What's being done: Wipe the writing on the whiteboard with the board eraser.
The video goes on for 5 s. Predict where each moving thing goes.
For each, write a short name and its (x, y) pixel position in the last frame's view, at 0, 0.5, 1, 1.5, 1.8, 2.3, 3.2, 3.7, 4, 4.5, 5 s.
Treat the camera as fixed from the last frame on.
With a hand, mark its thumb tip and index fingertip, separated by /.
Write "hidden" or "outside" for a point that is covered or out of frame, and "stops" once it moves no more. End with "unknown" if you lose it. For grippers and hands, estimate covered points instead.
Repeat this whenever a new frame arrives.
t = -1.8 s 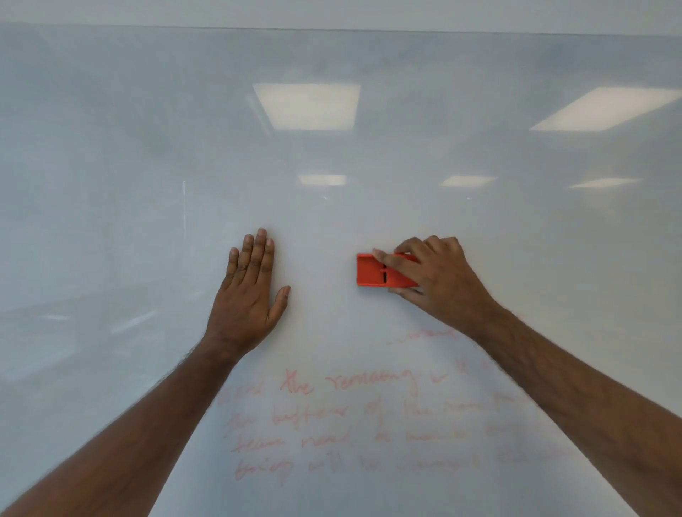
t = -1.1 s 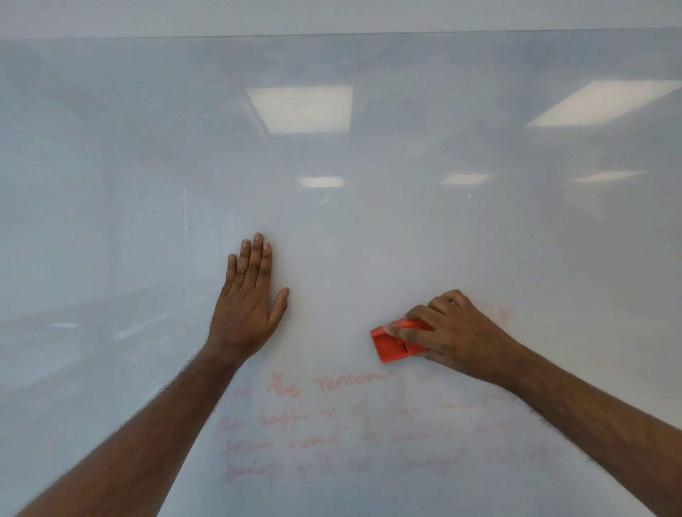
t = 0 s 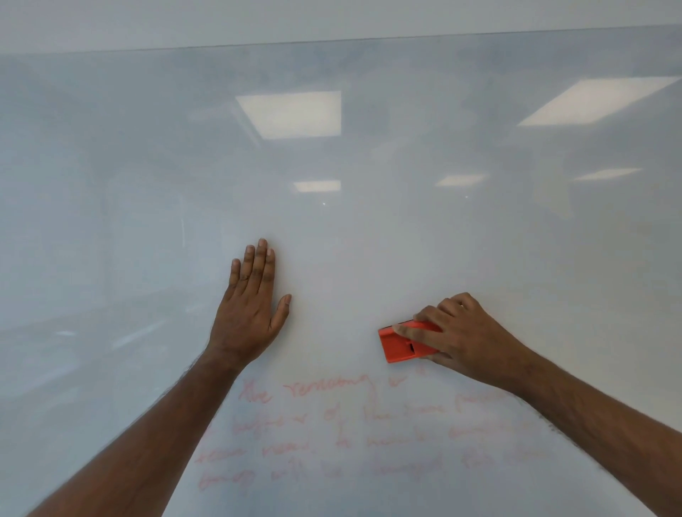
red board eraser: (411, 340) (432, 232) (418, 314) (486, 238) (461, 335) (508, 259) (481, 287) (456, 378) (486, 335) (413, 332) (447, 346)
left hand: (284, 293)/(265, 250) (304, 291)/(286, 248) (305, 291)/(285, 248) (311, 292)/(288, 251) (312, 293)/(289, 252) (314, 294)/(289, 252) (314, 300)/(290, 259) (311, 303)/(289, 262) (310, 303)/(289, 262) (310, 304)/(288, 263) (305, 307)/(287, 265)
right hand: (423, 350)/(401, 322) (431, 253)/(433, 207) (425, 328)/(411, 291) (482, 259)/(489, 213) (467, 350)/(452, 312) (508, 280)/(509, 233) (487, 302)/(474, 261) (466, 389)/(440, 361) (493, 348)/(473, 312) (420, 350)/(402, 310) (457, 353)/(434, 325)

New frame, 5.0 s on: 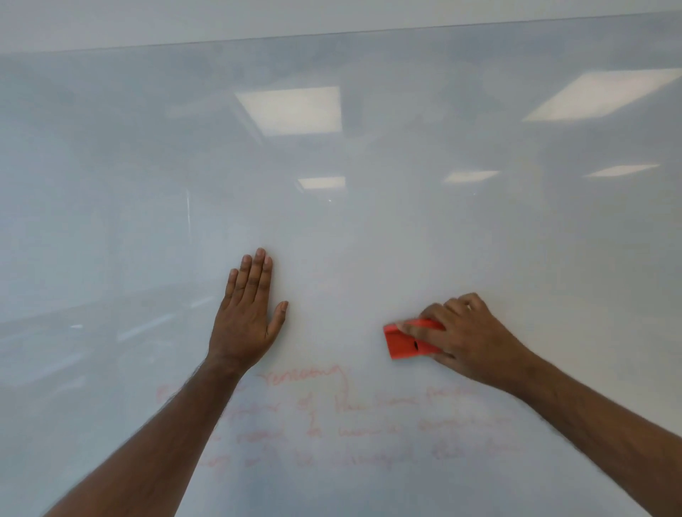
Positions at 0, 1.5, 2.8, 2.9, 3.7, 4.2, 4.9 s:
red board eraser: (416, 338) (302, 345) (277, 384) (293, 383) (228, 397) (229, 314) (217, 348)
left hand: (279, 298)/(261, 257) (264, 297)/(249, 255) (179, 288)/(161, 247) (179, 290)/(162, 249) (170, 302)/(159, 260) (164, 305)/(158, 264) (150, 316)/(150, 278)
right hand: (426, 345)/(403, 317) (315, 346)/(284, 325) (301, 382)/(260, 366) (317, 376)/(278, 365) (253, 390)/(213, 379) (239, 323)/(221, 289) (232, 350)/(206, 328)

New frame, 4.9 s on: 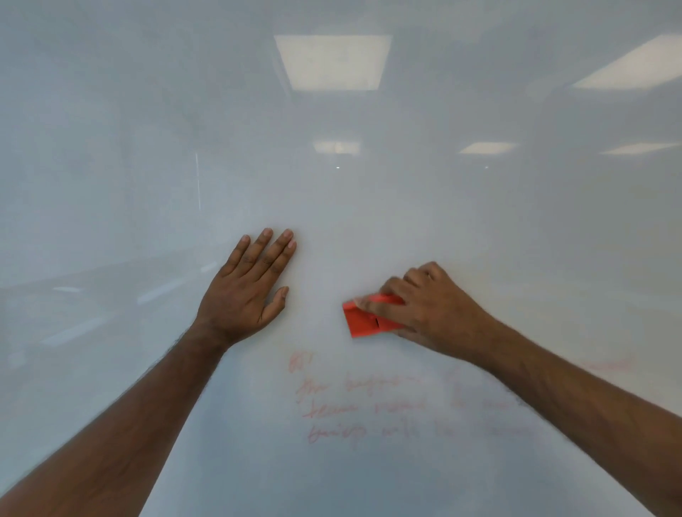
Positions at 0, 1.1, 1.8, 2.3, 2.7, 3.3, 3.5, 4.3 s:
red board eraser: (375, 316) (308, 331) (354, 303) (344, 381) (415, 310) (384, 381) (437, 369) (469, 388)
left hand: (281, 279)/(285, 236) (258, 287)/(254, 243) (254, 293)/(251, 249) (252, 302)/(246, 258) (261, 304)/(247, 258) (289, 286)/(278, 239) (296, 288)/(283, 241) (342, 293)/(328, 246)
right hand: (391, 319)/(361, 294) (323, 334)/(289, 310) (364, 309)/(339, 278) (371, 374)/(328, 364) (425, 311)/(401, 286) (404, 374)/(369, 365) (453, 358)/(420, 352) (493, 381)/(456, 371)

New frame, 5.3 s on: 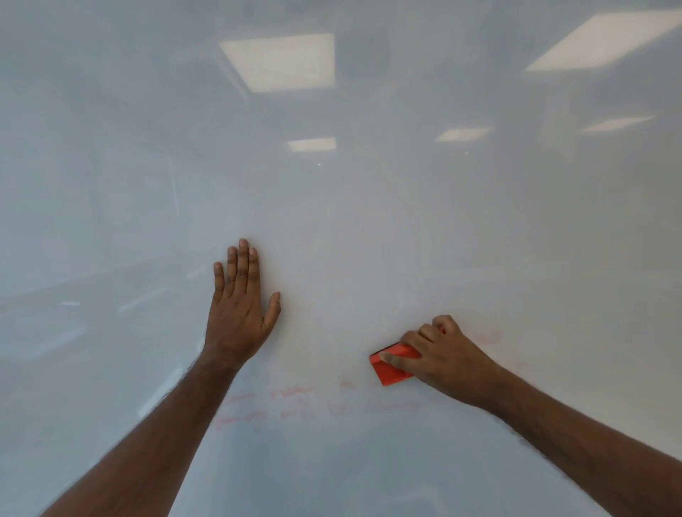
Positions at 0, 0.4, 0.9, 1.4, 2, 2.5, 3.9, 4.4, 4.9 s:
red board eraser: (399, 362) (429, 282) (467, 346) (458, 300) (510, 297) (470, 381) (508, 311) (551, 339) (472, 385)
left hand: (272, 291)/(246, 249) (293, 289)/(269, 247) (305, 284)/(275, 246) (318, 288)/(293, 248) (328, 290)/(304, 251) (322, 292)/(304, 252) stops
right hand: (416, 356)/(385, 348) (438, 287)/(422, 259) (483, 342)/(454, 331) (468, 308)/(448, 281) (516, 308)/(506, 275) (492, 378)/(460, 368) (513, 326)/(504, 294) (554, 356)/(555, 321) (488, 394)/(467, 374)

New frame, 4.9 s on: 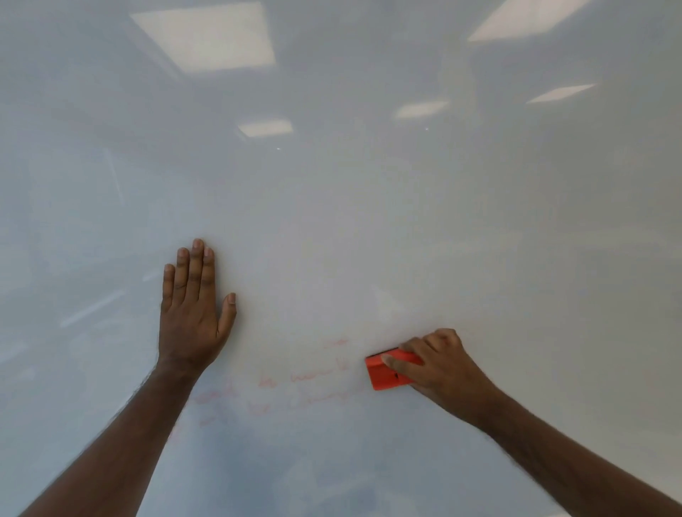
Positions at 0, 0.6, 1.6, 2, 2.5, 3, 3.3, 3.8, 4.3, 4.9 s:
red board eraser: (395, 368) (357, 305) (280, 341) (316, 378) (233, 323) (256, 395) (221, 331) (188, 405) (125, 383) (138, 389)
left hand: (225, 291)/(197, 249) (226, 292)/(200, 249) (225, 299)/(203, 252) (183, 305)/(172, 259) (72, 309)/(53, 264) (58, 326)/(42, 284) (57, 329)/(42, 289) stops
right hand: (412, 375)/(390, 357) (361, 321)/(352, 287) (295, 347)/(271, 325) (339, 385)/(307, 365) (244, 340)/(225, 306) (275, 408)/(243, 381) (233, 344)/(210, 311) (207, 412)/(173, 393) (143, 384)/(113, 365) (159, 389)/(125, 370)

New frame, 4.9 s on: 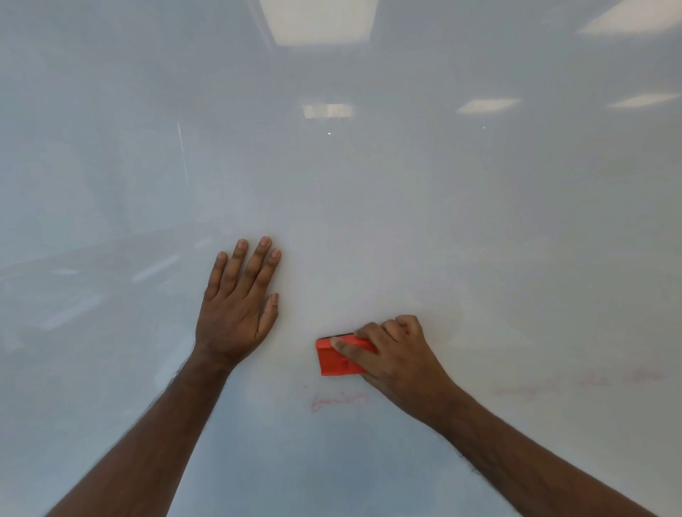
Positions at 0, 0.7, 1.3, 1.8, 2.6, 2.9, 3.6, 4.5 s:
red board eraser: (346, 355) (377, 400) (371, 405) (420, 350) (365, 353) (291, 361) (437, 405) (480, 405)
left hand: (270, 288)/(267, 246) (268, 288)/(266, 247) (267, 292)/(264, 250) (274, 303)/(260, 259) (255, 309)/(262, 270) (253, 310)/(260, 272) (283, 311)/(276, 265) (366, 299)/(342, 250)
right hand: (361, 358)/(339, 334) (394, 398)/(367, 389) (391, 406)/(360, 395) (428, 356)/(412, 330) (372, 362)/(358, 335) (302, 373)/(283, 343) (451, 404)/(428, 391) (490, 409)/(473, 390)

